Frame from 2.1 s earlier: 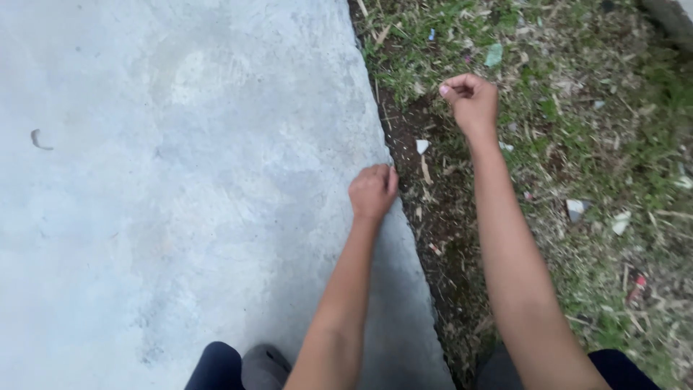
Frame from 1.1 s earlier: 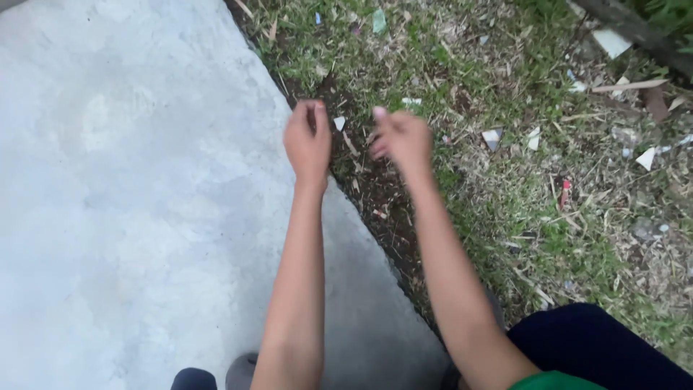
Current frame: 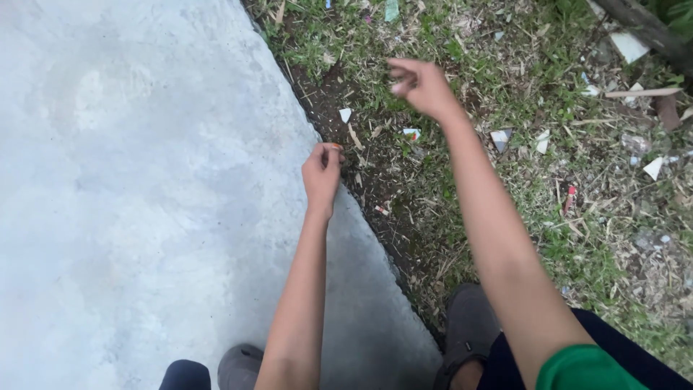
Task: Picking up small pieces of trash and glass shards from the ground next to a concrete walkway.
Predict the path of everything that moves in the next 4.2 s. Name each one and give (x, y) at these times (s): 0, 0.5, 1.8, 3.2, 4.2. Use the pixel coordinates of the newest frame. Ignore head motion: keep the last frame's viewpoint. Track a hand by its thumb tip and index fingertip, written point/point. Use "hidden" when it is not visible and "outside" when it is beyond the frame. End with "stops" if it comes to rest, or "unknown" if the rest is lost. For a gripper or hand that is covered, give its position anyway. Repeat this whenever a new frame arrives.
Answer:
left hand: (333, 149)/(339, 150) (327, 154)/(334, 157) (230, 2)/(220, 5) (287, 70)/(284, 72) (292, 94)/(289, 112)
right hand: (391, 91)/(387, 68) (408, 80)/(403, 80) (403, 63)/(401, 67) (418, 20)/(428, 9) (360, 79)/(356, 79)

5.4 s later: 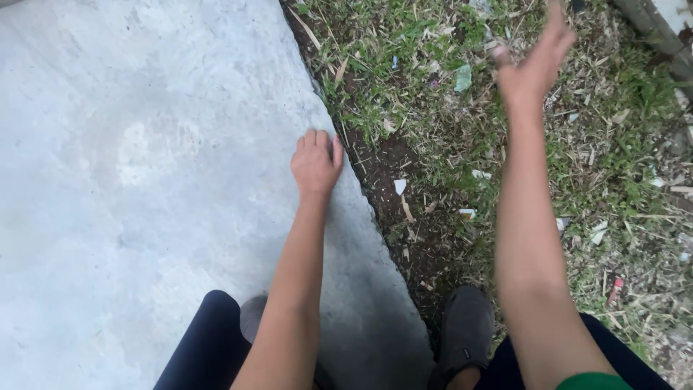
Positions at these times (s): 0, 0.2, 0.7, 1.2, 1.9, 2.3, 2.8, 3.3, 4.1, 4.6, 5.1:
right hand: (494, 55)/(515, 29) (423, 130)/(421, 123) (414, 143)/(409, 142) (437, 76)/(449, 43) (323, 95)/(327, 81) (338, 75)/(339, 74) (358, 74)/(358, 59) (335, 76)/(333, 74) (436, 90)/(439, 72) (376, 123)/(374, 120) (360, 108)/(357, 100)

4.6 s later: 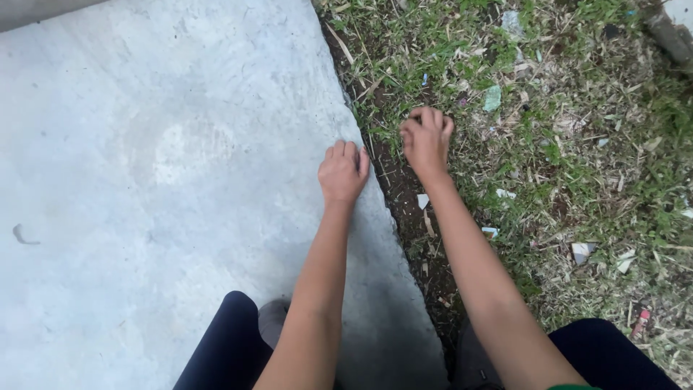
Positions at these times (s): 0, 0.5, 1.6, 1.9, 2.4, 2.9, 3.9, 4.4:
right hand: (405, 132)/(403, 129) (390, 117)/(388, 108) (370, 110)/(368, 108) (390, 95)/(388, 94) (414, 143)/(416, 128) (412, 146)/(406, 147) (406, 156)/(400, 139) (415, 148)/(409, 144)

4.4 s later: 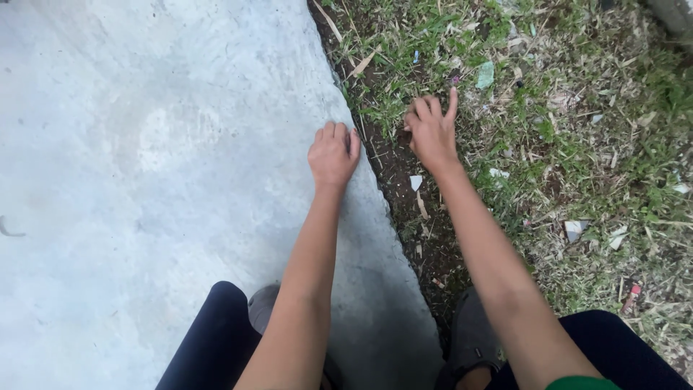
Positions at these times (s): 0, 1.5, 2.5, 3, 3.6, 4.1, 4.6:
left hand: (353, 130)/(344, 137) (354, 129)/(345, 135) (353, 127)/(344, 139) (354, 126)/(344, 136) (353, 127)/(344, 140) (358, 130)/(349, 141) (416, 107)/(400, 98)
right hand: (414, 131)/(407, 127) (387, 141)/(380, 138) (468, 70)/(466, 58) outside (582, 70)/(577, 63) (530, 88)/(532, 83) (504, 92)/(511, 88)

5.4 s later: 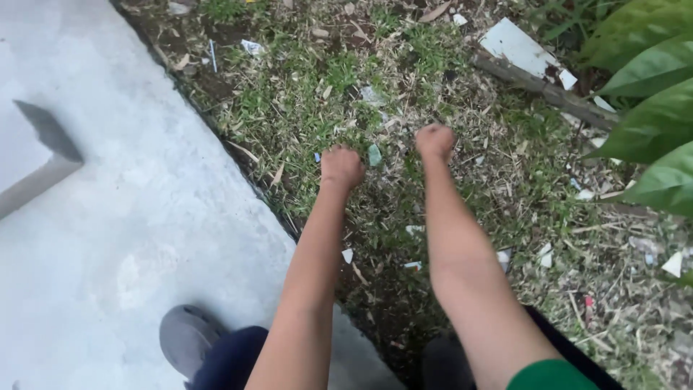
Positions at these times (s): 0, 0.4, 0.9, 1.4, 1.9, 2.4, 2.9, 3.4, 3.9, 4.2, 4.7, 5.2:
small uprooted weed tuft: hidden hidden hidden (421, 120) (416, 127) (459, 96) (483, 89) hidden hidden hidden hidden hidden
left hand: (360, 168)/(351, 159) (355, 149)/(347, 144) (367, 160)/(365, 141) (370, 177)/(363, 143) (371, 170)/(363, 141) (366, 168)/(358, 140) (370, 166)/(362, 136) (375, 165)/(367, 139) (372, 165)/(365, 140) stops
right hand: (430, 127)/(429, 131) (451, 86)/(456, 77) (432, 137)/(433, 132) (413, 131)/(427, 118) (422, 121)/(418, 121) (474, 80)/(472, 87) (484, 92)/(485, 81) (427, 104)/(428, 83) (447, 103)/(440, 98) (478, 83)/(472, 78) (442, 103)/(443, 100) (472, 95)/(466, 94)

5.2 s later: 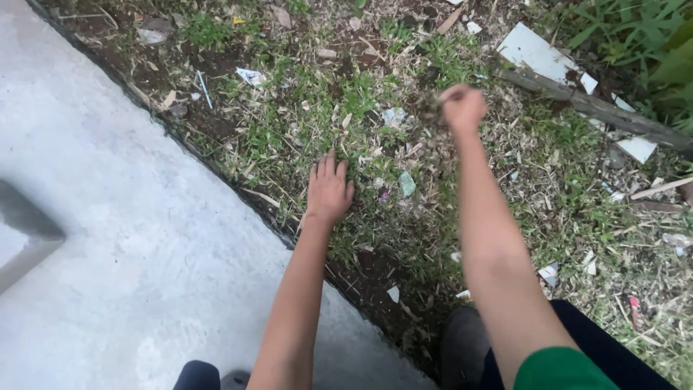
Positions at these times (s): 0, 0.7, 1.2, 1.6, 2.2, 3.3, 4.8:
left hand: (351, 182)/(342, 158) (351, 179)/(344, 158) (331, 181)/(327, 164) (300, 169)/(292, 150) (297, 174)/(290, 157) (216, 169)/(206, 159) (286, 180)/(278, 164)
right hand: (450, 97)/(444, 96) (399, 114)/(395, 95) (408, 100)/(400, 99) (470, 74)/(489, 52) (359, 127)/(350, 118) (379, 133)/(365, 115) (329, 125)/(321, 117)

